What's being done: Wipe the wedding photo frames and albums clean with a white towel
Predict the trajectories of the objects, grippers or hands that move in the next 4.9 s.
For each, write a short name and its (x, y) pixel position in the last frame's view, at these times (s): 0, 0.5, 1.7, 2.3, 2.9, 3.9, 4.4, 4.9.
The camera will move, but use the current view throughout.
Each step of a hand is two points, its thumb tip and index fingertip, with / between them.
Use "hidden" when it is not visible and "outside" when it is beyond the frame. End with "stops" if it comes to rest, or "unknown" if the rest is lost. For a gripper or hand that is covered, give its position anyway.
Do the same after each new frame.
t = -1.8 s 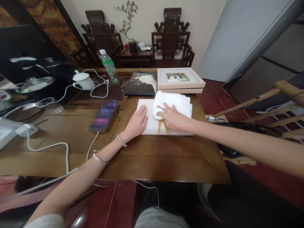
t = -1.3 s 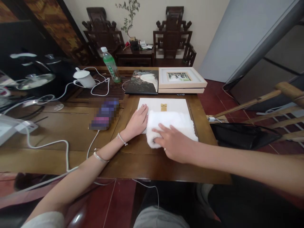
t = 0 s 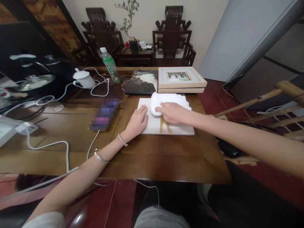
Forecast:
white towel: (170, 104) (152, 99) (172, 131) (179, 104) (169, 112) (181, 108) (188, 127) (189, 104)
right hand: (165, 113)/(159, 114) (148, 99)/(143, 101) (160, 150)/(157, 148) (178, 116)/(164, 111) (167, 126)/(154, 123) (182, 121)/(170, 120) (186, 146)/(174, 142) (187, 115)/(178, 114)

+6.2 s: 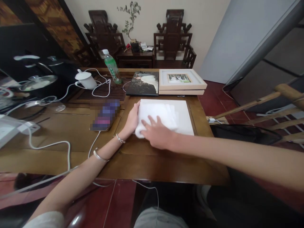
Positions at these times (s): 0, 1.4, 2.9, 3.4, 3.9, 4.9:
white towel: (157, 120) (191, 113) (214, 104) (193, 118) (195, 120) (195, 120)
white wedding photo panel with gold stand: (165, 117) (165, 116) (172, 115) (152, 96) (141, 76) (153, 68)
left hand: (136, 104)/(143, 101) (143, 111)/(139, 105) (151, 114)/(155, 111) (131, 99)/(139, 98) (118, 71)/(129, 68) (137, 88)/(137, 88)
right hand: (150, 136)/(142, 133) (190, 127)/(181, 125) (204, 87)/(207, 87) (186, 128)/(189, 130) (161, 90)/(146, 79) (176, 81)/(158, 68)

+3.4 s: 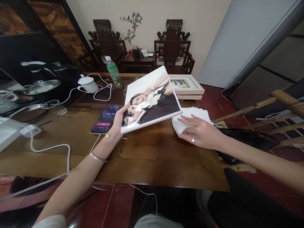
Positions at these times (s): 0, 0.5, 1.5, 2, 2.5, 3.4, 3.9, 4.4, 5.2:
white wedding photo panel with gold stand: (151, 101) (141, 84) (152, 76) (154, 80) (137, 77) (139, 89) (143, 90) stops
black wedding photo panel: hidden hidden (139, 91) (127, 103) (132, 117) (140, 142) stops
left hand: (131, 103)/(139, 102) (119, 78)/(129, 74) (137, 93)/(137, 93) (126, 107)/(126, 103) unknown
right hand: (184, 132)/(187, 134) (160, 96)/(145, 86) (174, 88)/(157, 75) (176, 91)/(158, 77) (157, 84)/(141, 75) (147, 96)/(141, 90) (146, 101)/(145, 94) (147, 101)/(148, 95) unknown

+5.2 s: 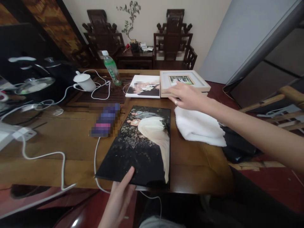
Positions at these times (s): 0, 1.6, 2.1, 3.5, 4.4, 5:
white towel: (199, 125) (240, 102) (196, 121) (186, 104) (193, 125) (191, 113)
black wedding photo panel: (142, 142) hidden (167, 121) stops

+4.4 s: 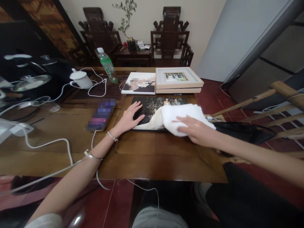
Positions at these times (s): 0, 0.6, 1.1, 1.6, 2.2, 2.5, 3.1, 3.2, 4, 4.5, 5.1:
white towel: (186, 119) (185, 108) (181, 118) (173, 101) (170, 117) (167, 97) (170, 131) (169, 128) (163, 118) (168, 107) (152, 121)
left hand: (145, 116)/(144, 106) (145, 115)/(144, 106) (145, 115)/(144, 106) (146, 115)/(145, 105) (142, 112)/(144, 105) (142, 112)/(144, 105) (142, 112)/(144, 105) (141, 112)/(144, 105) (141, 112)/(144, 105) (141, 112)/(144, 105) (131, 103)/(138, 96)
right hand: (192, 131)/(176, 132) (189, 121)/(174, 120) (184, 128)/(169, 130) (175, 111)/(164, 112) (173, 128)/(159, 130) (168, 106)/(158, 107) (172, 146)/(155, 147) (171, 141)/(154, 142) (163, 133)/(149, 133) (169, 117)/(155, 117) (155, 133)/(142, 140)

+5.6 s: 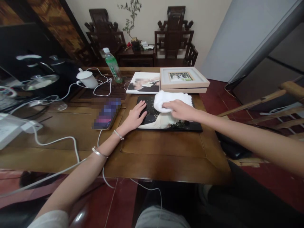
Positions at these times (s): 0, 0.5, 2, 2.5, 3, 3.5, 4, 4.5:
white towel: (172, 102) (155, 98) (189, 98) (197, 124) (185, 102) (189, 106) (194, 126) (179, 97)
right hand: (175, 111)/(163, 112) (154, 100)/(146, 101) (195, 103)/(189, 104) (207, 137)/(193, 140) (197, 110)/(188, 112) (197, 117)/(186, 119) (200, 138)/(186, 141) (181, 102)/(174, 103)

